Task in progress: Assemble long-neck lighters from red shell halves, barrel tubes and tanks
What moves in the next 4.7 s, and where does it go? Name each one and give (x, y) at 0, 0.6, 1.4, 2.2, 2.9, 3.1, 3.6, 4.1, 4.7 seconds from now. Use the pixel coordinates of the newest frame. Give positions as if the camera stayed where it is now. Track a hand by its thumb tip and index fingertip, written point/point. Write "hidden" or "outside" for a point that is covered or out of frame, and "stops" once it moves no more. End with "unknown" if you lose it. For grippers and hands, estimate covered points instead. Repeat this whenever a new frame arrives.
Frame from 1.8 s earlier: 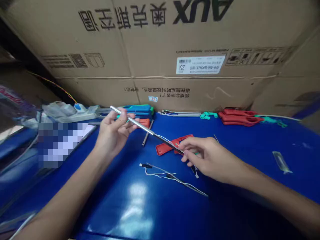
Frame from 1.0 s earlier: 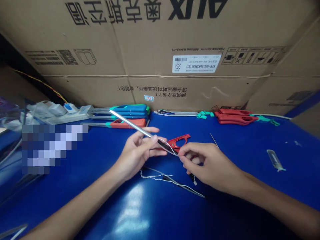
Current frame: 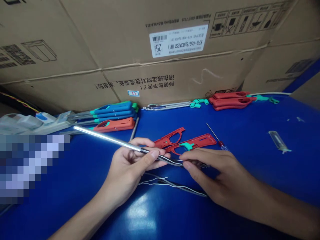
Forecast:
silver metal barrel tube: (113, 140) (116, 145) (127, 169) (123, 161) (122, 159) (123, 159) (123, 161) (130, 157) (122, 163)
black insert with white wires: (175, 161) (173, 168) (174, 183) (175, 174) (173, 166) (170, 166) (170, 167) (169, 173) (170, 172)
left hand: (162, 153)/(155, 146) (169, 162)/(163, 156) (162, 157)/(156, 200) (155, 149)/(149, 187) (155, 148)/(149, 183) (155, 147)/(149, 182) (159, 148)/(155, 184) (158, 146)/(147, 183) (160, 152)/(151, 193)
right hand: (187, 164)/(179, 167) (179, 169)/(179, 182) (179, 181)/(200, 201) (186, 172)/(182, 184) (186, 170)/(176, 168) (190, 172)/(171, 167) (193, 182)/(174, 167) (197, 186)/(173, 176) (197, 184)/(175, 173)

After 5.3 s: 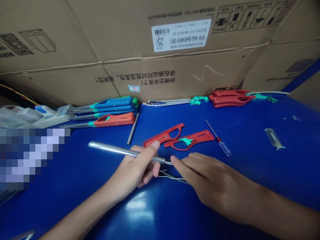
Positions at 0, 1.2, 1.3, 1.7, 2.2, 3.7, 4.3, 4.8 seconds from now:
silver metal barrel tube: (127, 153) (125, 155) (125, 157) (128, 162) (126, 163) (142, 158) stops
black insert with white wires: (170, 163) (173, 166) (174, 168) (174, 176) (174, 176) (186, 194) (185, 195) (190, 183)
left hand: (160, 142)/(155, 177) (160, 143)/(152, 182) (162, 146)/(153, 185) (165, 151)/(155, 191) (166, 153)/(157, 193) (164, 147)/(155, 197) (162, 146)/(154, 196) (165, 146)/(157, 196)
right hand: (196, 174)/(174, 165) (181, 168)/(172, 164) (180, 169)/(173, 172) (178, 172)/(176, 184) (176, 176)/(176, 189) (176, 182)/(176, 188) (173, 180)/(174, 189) (174, 180)/(175, 189)

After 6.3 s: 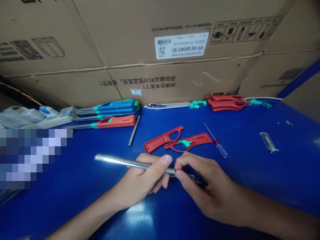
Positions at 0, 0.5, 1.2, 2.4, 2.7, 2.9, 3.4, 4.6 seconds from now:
silver metal barrel tube: (135, 165) (140, 158) (142, 155) (141, 153) (140, 156) (141, 155) (137, 152) hidden
black insert with white wires: (193, 179) (191, 180) (189, 196) (183, 172) (175, 175) (176, 175) (176, 168) (166, 155)
left hand: (170, 157)/(164, 190) (169, 149)/(163, 192) (168, 149)/(156, 175) (167, 148)/(159, 172) (173, 154)/(161, 170) (173, 157)/(163, 169) (168, 153)/(158, 167) unknown
right hand: (179, 174)/(177, 180) (178, 174)/(177, 182) (173, 175)/(176, 180) (177, 175)/(172, 176) (175, 171)/(175, 178) (175, 169)/(176, 175) (178, 169)/(180, 176) (183, 164)/(185, 172)

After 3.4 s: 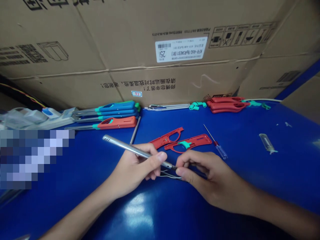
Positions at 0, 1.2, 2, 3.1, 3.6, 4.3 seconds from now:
silver metal barrel tube: (138, 153) hidden (105, 134) (110, 131) (119, 134) (137, 143)
black insert with white wires: (175, 169) (166, 155) (165, 156) (165, 154) (167, 158) (173, 167)
right hand: (178, 169)/(179, 177) (183, 164)/(185, 173) (184, 165)/(186, 176) (182, 162)/(189, 175) (179, 165)/(186, 176) (176, 172)/(181, 182)

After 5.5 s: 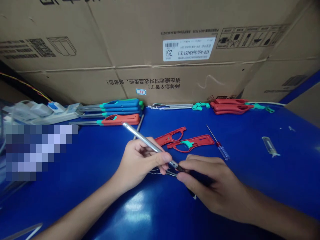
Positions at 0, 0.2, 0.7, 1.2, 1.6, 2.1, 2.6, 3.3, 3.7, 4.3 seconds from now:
silver metal barrel tube: (150, 145) (152, 145) (154, 146) (150, 142) (151, 142) (153, 143) (150, 145) (152, 145) (143, 134) (142, 132)
black insert with white wires: (182, 170) (184, 171) (183, 171) (186, 166) (183, 167) (182, 168) (181, 167) (181, 168) (181, 153) (182, 150)
left hand: (176, 158)/(166, 158) (179, 159)/(167, 160) (180, 159)/(170, 160) (167, 152)/(166, 149) (170, 155)/(165, 151) (174, 157)/(167, 154) (177, 157)/(165, 156) (173, 155)/(165, 155) (161, 141)/(153, 132) (160, 139)/(151, 128)
right hand: (180, 174)/(182, 184) (183, 174)/(192, 191) (182, 175)/(187, 188) (184, 171)/(176, 175) (186, 169)/(181, 179) (184, 169)/(185, 184) (182, 167)/(178, 180) (181, 168)/(174, 177) (183, 162)/(178, 149) (187, 154)/(183, 144)

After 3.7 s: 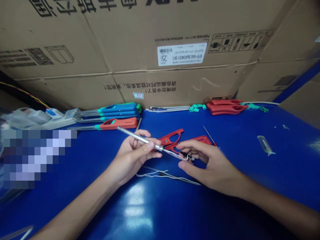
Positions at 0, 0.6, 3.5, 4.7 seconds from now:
silver metal barrel tube: (140, 138) (139, 136) (128, 124) (172, 139)
black insert with white wires: (178, 155) (178, 152) (164, 131) (164, 123)
left hand: (158, 144)/(150, 136) (156, 142)/(148, 131) (152, 131)/(143, 124) (162, 138)/(175, 131)
right hand: (180, 164)/(175, 151) (184, 156)/(180, 146) outside/(174, 214) (202, 152)/(200, 152)

